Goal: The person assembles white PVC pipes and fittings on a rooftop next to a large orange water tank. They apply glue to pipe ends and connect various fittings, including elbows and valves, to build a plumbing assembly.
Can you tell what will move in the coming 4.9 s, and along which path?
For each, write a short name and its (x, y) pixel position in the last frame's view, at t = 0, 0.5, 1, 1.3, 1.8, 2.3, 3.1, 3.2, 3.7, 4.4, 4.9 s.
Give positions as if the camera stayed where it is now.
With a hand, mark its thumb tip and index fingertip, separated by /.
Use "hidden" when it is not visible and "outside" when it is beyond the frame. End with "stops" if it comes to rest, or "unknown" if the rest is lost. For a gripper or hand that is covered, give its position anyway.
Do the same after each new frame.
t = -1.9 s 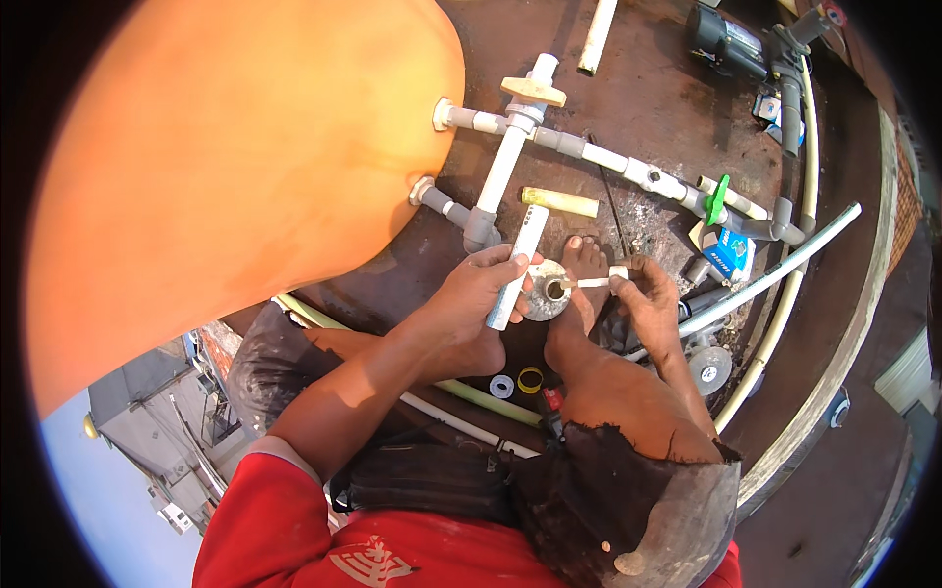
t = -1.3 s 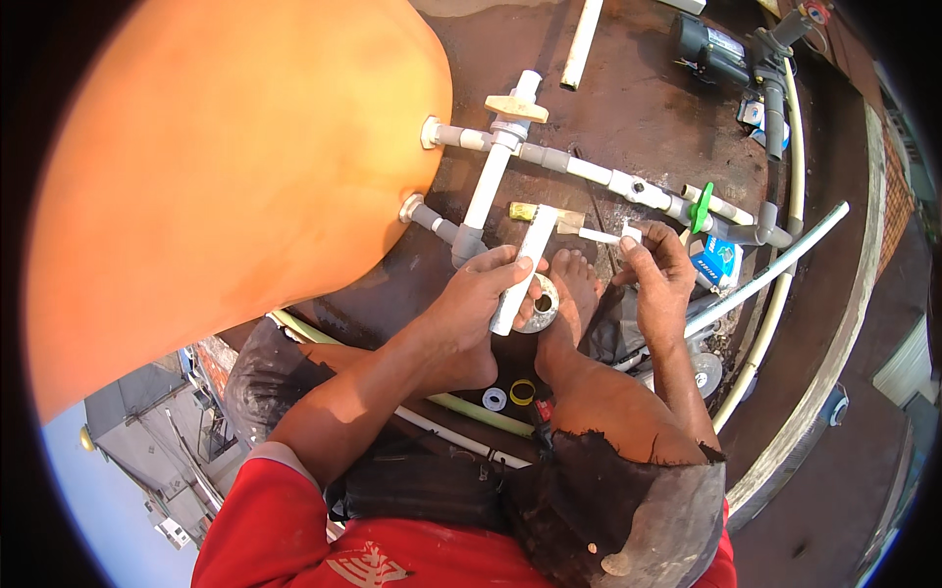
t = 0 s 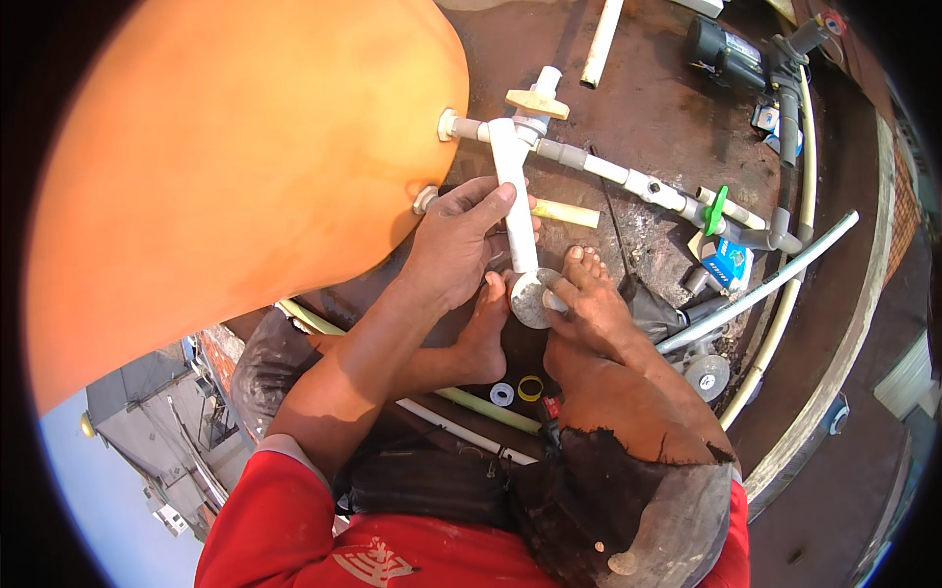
short white PVC pipe: (514, 196) (531, 175) (549, 159) (547, 157) (541, 158) (531, 159) (532, 157) (525, 154) (517, 171) (543, 185) (518, 172)
white glue cap with brush: (556, 298) (642, 252) (650, 225) (646, 225) (633, 237) (633, 217) (638, 222) (627, 238) (557, 299) (625, 241) (600, 282)
left hand: (513, 185)/(523, 187) (535, 174)/(535, 169) (553, 151)/(562, 140) (553, 153)/(559, 141) (546, 154)/(550, 141) (540, 152)/(543, 139) (525, 151)/(539, 123) (518, 145)/(532, 117) (505, 160)/(516, 143) (530, 175)/(544, 157) (511, 162)/(521, 144)
right hand: (558, 299)/(555, 278) (668, 255)/(660, 240) (665, 232)/(667, 215) (660, 229)/(660, 213) (630, 259)/(657, 214) (646, 224)/(652, 203) (658, 223)/(654, 211) (636, 241)/(639, 225) (561, 312)/(553, 285) (646, 248)/(642, 227) (603, 294)/(610, 258)

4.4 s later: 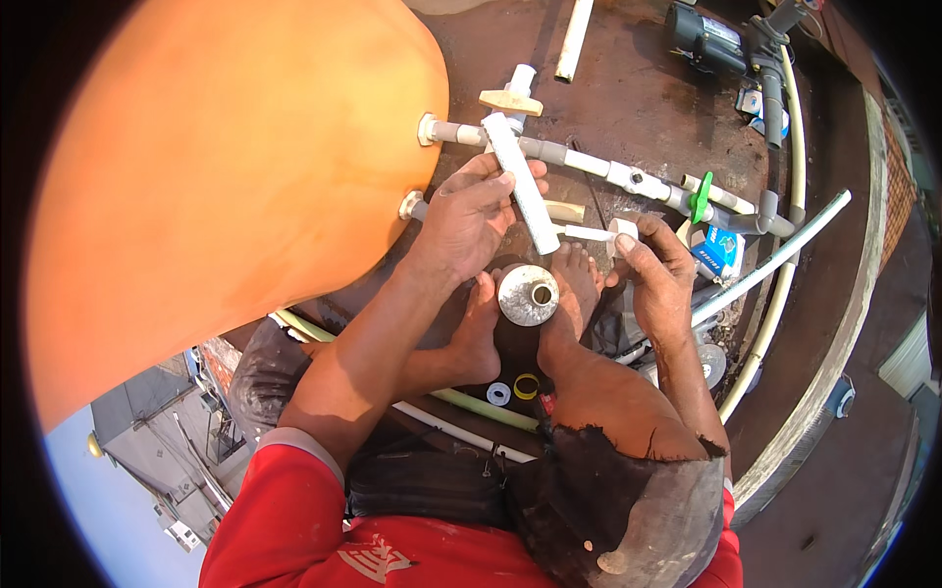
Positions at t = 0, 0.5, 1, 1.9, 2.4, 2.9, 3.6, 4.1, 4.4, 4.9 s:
short white PVC pipe: (521, 184) (496, 172) (480, 168) (480, 163) (488, 167) (492, 171) (493, 174) (487, 174) (484, 165) (472, 168)
white glue cap with brush: (608, 235) (585, 278) (533, 290) (791, 195) (770, 171) (773, 170) (774, 174) (795, 184) (598, 270) (540, 289)
left hand: (507, 175)/(521, 155) (488, 163)/(498, 144) (465, 160)/(474, 136) (464, 151)/(475, 132) (472, 152)/(481, 135) (477, 159)/(485, 137) (474, 158)/(492, 140) (469, 162)/(484, 141) (465, 153)/(481, 136) (453, 157)/(468, 140)
right hand: (630, 241)/(625, 220) (589, 290)/(594, 253) (544, 299)/(539, 284) (796, 199)/(796, 207) (770, 171)/(770, 177) (775, 172)/(770, 180) (779, 176)/(774, 178) (802, 189)/(819, 184) (607, 285)/(615, 252) (547, 304)/(537, 290)

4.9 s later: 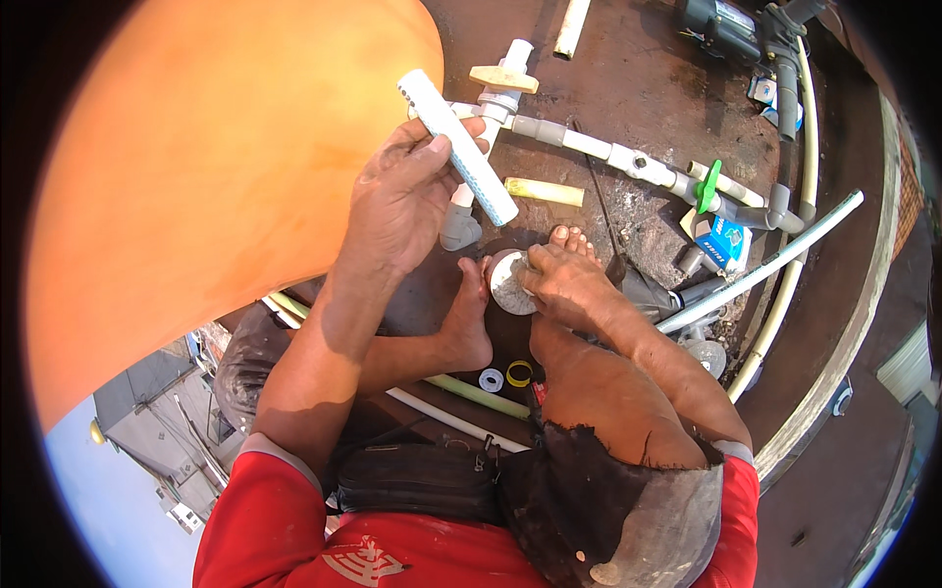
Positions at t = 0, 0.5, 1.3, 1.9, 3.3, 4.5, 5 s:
short white PVC pipe: (458, 148) (454, 149) (462, 153) (463, 151) (468, 156) (527, 122) (707, 134)
white glue cap with brush: (534, 273) (578, 273) (808, 163) (795, 167) (786, 172) (563, 269) (530, 277)
left hand: (437, 137)/(455, 118) (433, 138)/(450, 123) (437, 143)/(453, 119) (436, 141)/(452, 119) (445, 145)/(461, 126) (519, 107)/(528, 92) (716, 122)/(710, 116)
right hand: (541, 290)/(532, 275) (587, 258)/(583, 266) (814, 143)/(812, 153) (793, 139)/(794, 152) (792, 146)/(787, 160) (573, 289)/(569, 253) (579, 289)/(587, 268)

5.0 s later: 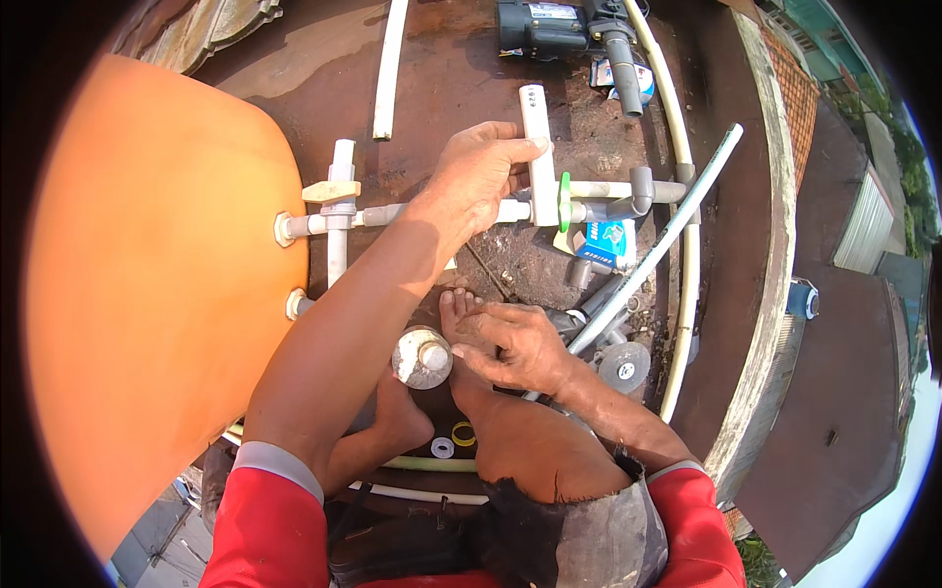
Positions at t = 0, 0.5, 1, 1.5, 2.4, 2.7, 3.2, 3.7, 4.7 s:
short white PVC pipe: (540, 156) (671, 165) (653, 159) (661, 162) (664, 151) (672, 133) (629, 129) (627, 130) (634, 137)
left hand: (544, 141)/(540, 135) (647, 111)/(631, 114) (639, 91)/(624, 90) (651, 101)/(642, 99) (657, 64)/(654, 70) (655, 46)/(653, 54) (632, 38)/(629, 45) (629, 37)/(631, 45) (632, 53)/(626, 66)
right hand: (469, 352)/(470, 331) (668, 167)/(677, 173) (649, 163)/(653, 176) (659, 152)/(653, 168) (633, 133)/(648, 157) (639, 119)/(657, 147) (595, 102)/(609, 130) (597, 101)/(613, 139) (602, 189)/(615, 195)

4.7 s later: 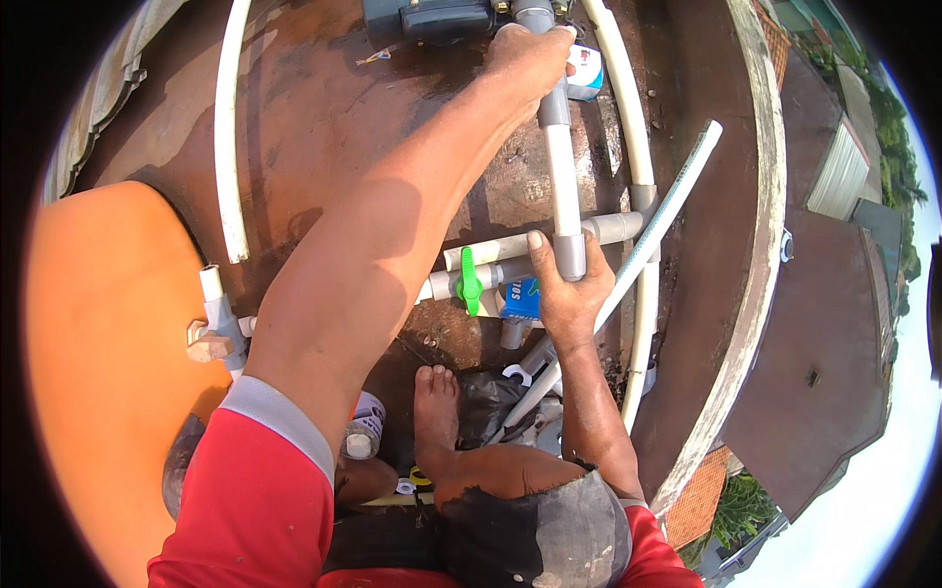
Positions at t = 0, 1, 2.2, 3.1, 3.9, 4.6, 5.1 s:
black electric water pump: (449, 16) (480, 9) (456, 19) stops
left hand: (575, 34)/(568, 52) (594, 55)/(587, 70) (339, 468)/(334, 463) (407, 282)/(388, 256) (464, 237)/(451, 219) (467, 245)/(461, 234) (404, 238)/(391, 246)
right hand: (533, 239)/(552, 239) (547, 242)/(575, 237) (482, 473)/(484, 462) (487, 312)/(503, 297) (593, 251)/(608, 232) (548, 263)/(562, 241) (557, 324)/(568, 323)

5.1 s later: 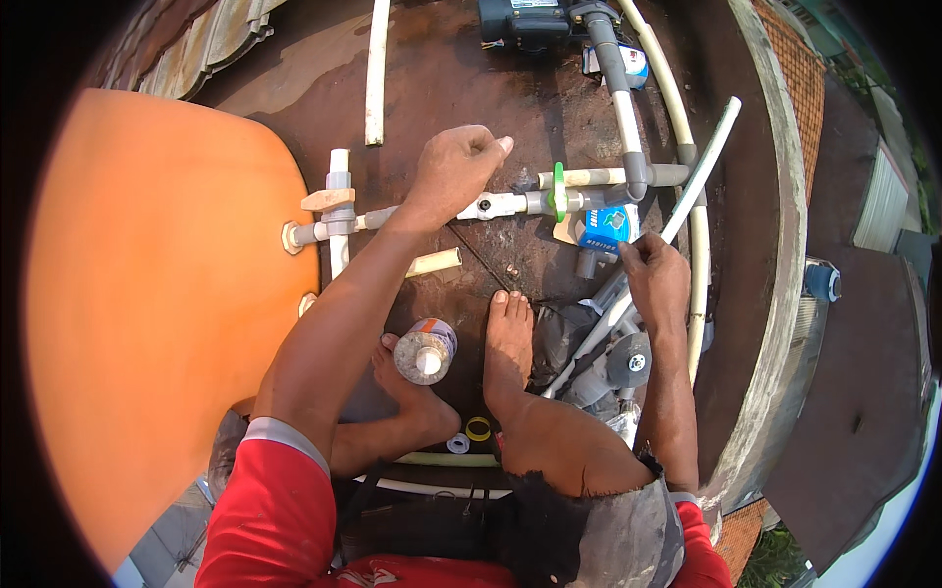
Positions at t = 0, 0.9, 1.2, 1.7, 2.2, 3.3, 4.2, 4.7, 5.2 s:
gray PVC tee fitting: (587, 263) (533, 294) (522, 238) (503, 152) (515, 158) (515, 175) (477, 212) (415, 455) (280, 428)
left hand: (507, 153)/(494, 165) (529, 312)/(522, 269) (519, 299)/(521, 266) (512, 161)/(506, 144) (524, 169)/(515, 152) (523, 186)/(511, 169) (491, 236)/(479, 217) (416, 513)/(417, 483) (288, 461)/(265, 439)
right hand: (625, 250)/(633, 254) (546, 277)/(559, 281) (531, 247)/(546, 259) (561, 294)/(570, 284) (516, 333)/(522, 317) (489, 344)/(494, 325) (559, 275)/(563, 274) (434, 506)/(475, 497) (464, 374)/(473, 344)

